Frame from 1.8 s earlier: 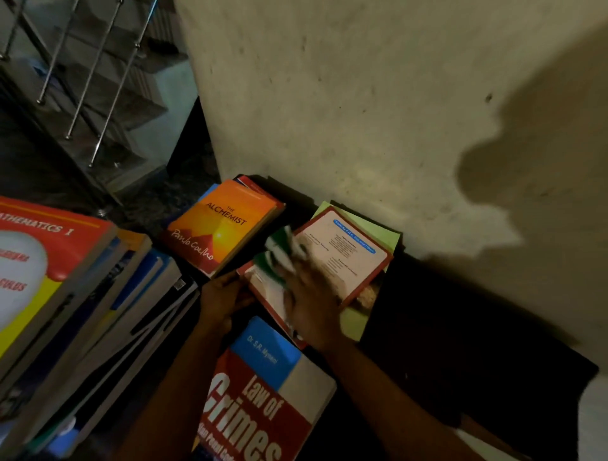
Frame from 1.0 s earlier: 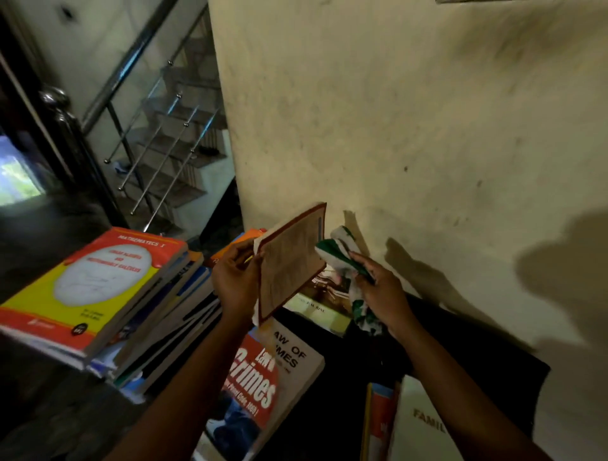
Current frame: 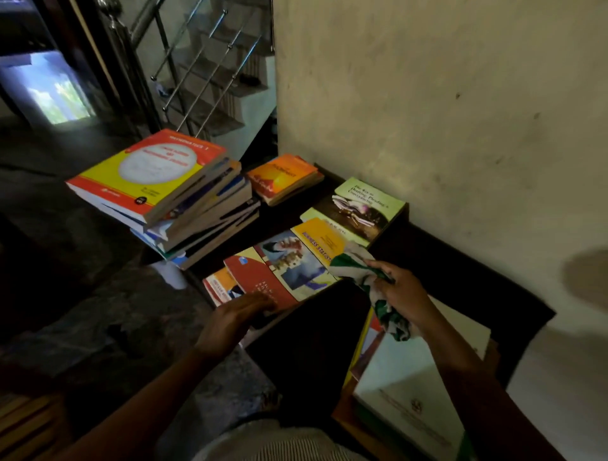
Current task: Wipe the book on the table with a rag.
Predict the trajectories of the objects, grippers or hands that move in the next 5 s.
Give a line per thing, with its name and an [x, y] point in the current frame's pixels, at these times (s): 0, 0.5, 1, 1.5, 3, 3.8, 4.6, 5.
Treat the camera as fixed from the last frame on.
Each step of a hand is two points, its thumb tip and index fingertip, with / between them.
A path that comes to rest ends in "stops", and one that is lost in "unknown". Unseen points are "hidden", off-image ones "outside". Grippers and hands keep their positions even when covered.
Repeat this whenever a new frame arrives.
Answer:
green and white rag: [366, 276] [345, 256] [329, 243] [372, 199] [408, 190] [364, 189] [409, 188] [401, 193]
yellow and red Business Statistics book: [288, 266] [286, 271] [271, 290] [328, 280] stops
light green Drafting, Pleading & Conveyancing book: [356, 213] [356, 213] [356, 213] [352, 215] [353, 195] [341, 235] [366, 185] [313, 183]
left hand: [267, 309]/[275, 301] [299, 275]/[293, 247] [280, 247]/[273, 233] [324, 224]/[308, 218] [331, 210]/[346, 206] [301, 210]/[298, 212] [350, 145]/[351, 141] [301, 162]/[307, 143]
right hand: [375, 278]/[363, 259] [354, 255]/[342, 240] [337, 243]/[329, 230] [381, 201]/[380, 191] [408, 191]/[413, 178] [354, 204]/[354, 190] [409, 193]/[407, 178] [405, 199]/[402, 179]

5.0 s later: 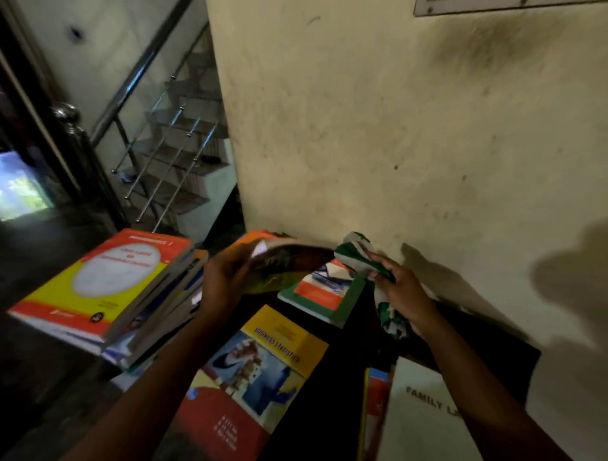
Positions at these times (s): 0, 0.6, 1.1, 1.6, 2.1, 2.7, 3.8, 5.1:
green and white rag: [366, 264] [312, 330] [316, 326] [355, 268] [328, 252] [355, 259] [348, 260] [384, 252]
light green Drafting, Pleading & Conveyancing book: [280, 266] [246, 359] [245, 372] [264, 373] stops
green Business Communication book: [326, 285] [326, 285] [326, 285] [326, 282] [323, 284] [328, 266] [322, 301] [343, 269]
left hand: [264, 255]/[267, 237] [261, 438]/[274, 415] [244, 394]/[257, 372] [301, 300]/[280, 285] [287, 296]/[283, 299] [301, 252]/[304, 254] [286, 279]/[278, 287] [330, 241]/[330, 231]
right hand: [371, 270]/[363, 251] [313, 331]/[304, 313] [320, 324]/[312, 308] [359, 274]/[359, 263] [323, 272]/[316, 259] [360, 269]/[356, 254] [350, 268]/[349, 253] [387, 260]/[382, 242]

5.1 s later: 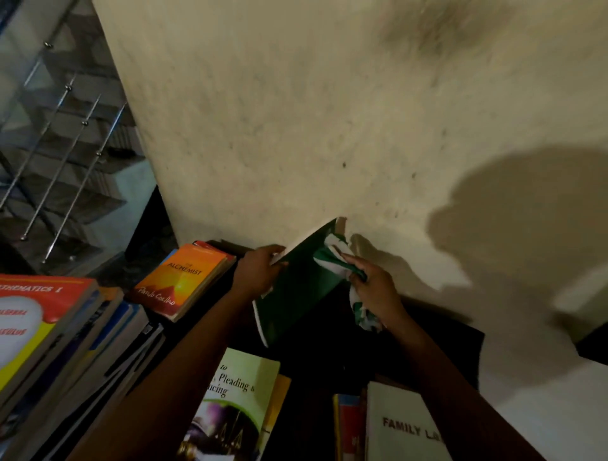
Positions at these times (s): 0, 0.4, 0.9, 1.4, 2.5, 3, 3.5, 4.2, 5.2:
green and white rag: [344, 264] [327, 284] [323, 361] [311, 392] [244, 297] [230, 268] [236, 263] [264, 269] [328, 274]
green Business Communication book: [299, 283] [260, 284] [205, 379] [218, 400] [228, 432] stops
orange The Alchemist book: [181, 278] [181, 278] [181, 278] [181, 278] [187, 273] [187, 278] [193, 273] [253, 307] [285, 293]
left hand: [282, 259]/[281, 245] [218, 305]/[222, 278] outside/[187, 420] [189, 432]/[160, 399] [178, 279]/[157, 269] [196, 278]/[165, 275] [174, 266]/[164, 261] [214, 299]/[232, 307] [284, 314]/[290, 305]
right hand: [348, 273]/[340, 252] [329, 291]/[319, 269] [328, 360]/[320, 338] [315, 393]/[306, 368] [248, 298]/[244, 282] [233, 269]/[229, 257] [238, 263]/[235, 253] [267, 277]/[262, 261] [331, 281]/[330, 269]

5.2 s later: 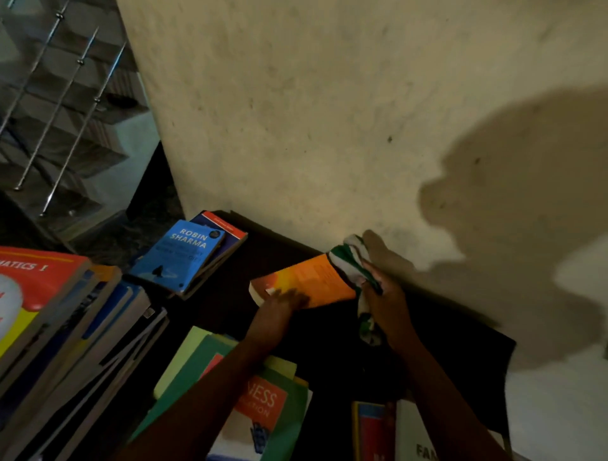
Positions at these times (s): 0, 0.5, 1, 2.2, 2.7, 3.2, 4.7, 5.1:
green and white rag: [356, 268] [333, 262] [309, 290] [501, 319] [409, 298] [298, 256] [330, 268] [346, 267]
orange The Alchemist book: [304, 283] [292, 298] [307, 298] [470, 362] [458, 351] stops
blue Robin Sharma book: [179, 255] [179, 255] [179, 255] [179, 255] [179, 255] [179, 250] [293, 267] [303, 295]
left hand: [304, 310]/[308, 298] [258, 278]/[256, 288] [285, 287]/[279, 280] [428, 333]/[425, 331] [325, 281]/[321, 271] [197, 271]/[192, 252] [276, 257]/[286, 250] [308, 324]/[312, 310]
right hand: [359, 277]/[358, 262] [327, 283]/[328, 259] [326, 306]/[321, 288] [509, 336]/[507, 313] [416, 311]/[414, 291] [303, 265]/[297, 248] [333, 279]/[334, 260] [352, 280]/[349, 260]

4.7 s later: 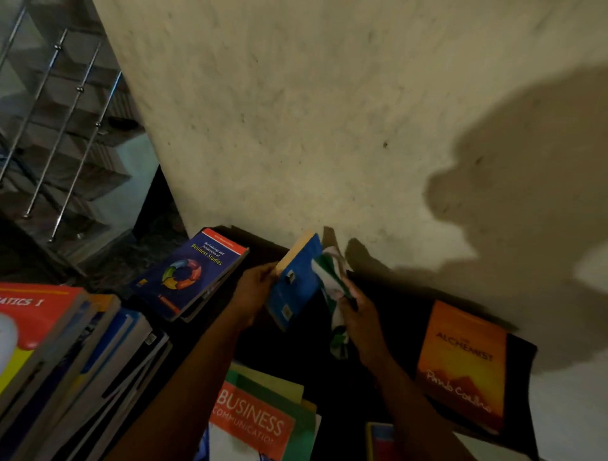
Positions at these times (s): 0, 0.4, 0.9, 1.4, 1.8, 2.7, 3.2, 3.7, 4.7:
green and white rag: [333, 281] [349, 279] [327, 282] [317, 302] [409, 290] [400, 285] [268, 256] [282, 253] [276, 287]
blue Robin Sharma book: [295, 281] [308, 310] [295, 319] [306, 316] [328, 320] [447, 349] stops
navy Business Studies book: [188, 272] [188, 272] [188, 272] [188, 272] [188, 272] [188, 272] [200, 268] [201, 264] [290, 309]
left hand: [277, 273]/[286, 264] [314, 341]/[318, 325] [253, 281]/[262, 295] [284, 309]/[267, 300] [313, 322]/[298, 301] [309, 284]/[303, 277] [194, 278]/[174, 271] [185, 245]/[172, 244] [245, 280]/[268, 299]
right hand: [337, 292]/[337, 272] [357, 292]/[353, 271] [313, 305]/[311, 281] [327, 324]/[325, 298] [425, 310]/[419, 287] [405, 302]/[399, 279] [276, 265]/[269, 247] [291, 266]/[285, 247] [279, 322]/[269, 302]

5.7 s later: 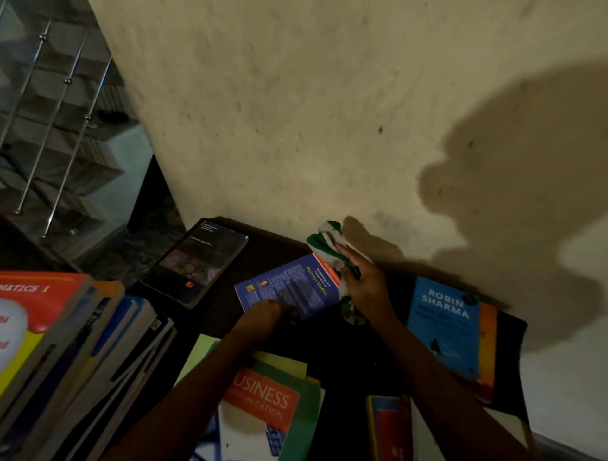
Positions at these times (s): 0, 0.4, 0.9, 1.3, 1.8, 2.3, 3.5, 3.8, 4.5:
green and white rag: [333, 250] [323, 255] [266, 297] [361, 281] [438, 280] [524, 281] [285, 259] [293, 256] [250, 233]
navy Business Studies book: [288, 290] [284, 298] [295, 292] [292, 291] [334, 253] [448, 324] stops
black paperback book: [195, 262] [195, 262] [195, 262] [195, 262] [195, 262] [195, 262] [199, 260] [221, 272] [234, 282]
left hand: [289, 311]/[294, 297] [241, 275]/[242, 276] [239, 269]/[239, 267] [306, 322]/[299, 286] [319, 260]/[316, 242] [417, 297]/[417, 300] [198, 272]/[191, 267] [234, 264]/[223, 265] [199, 278]/[212, 283]
right hand: [339, 263]/[337, 244] [312, 274]/[308, 256] [282, 310]/[273, 292] [371, 298]/[370, 275] [454, 301]/[453, 272] [536, 310]/[542, 276] [295, 266]/[289, 250] [298, 263]/[290, 248] [257, 240]/[252, 219]

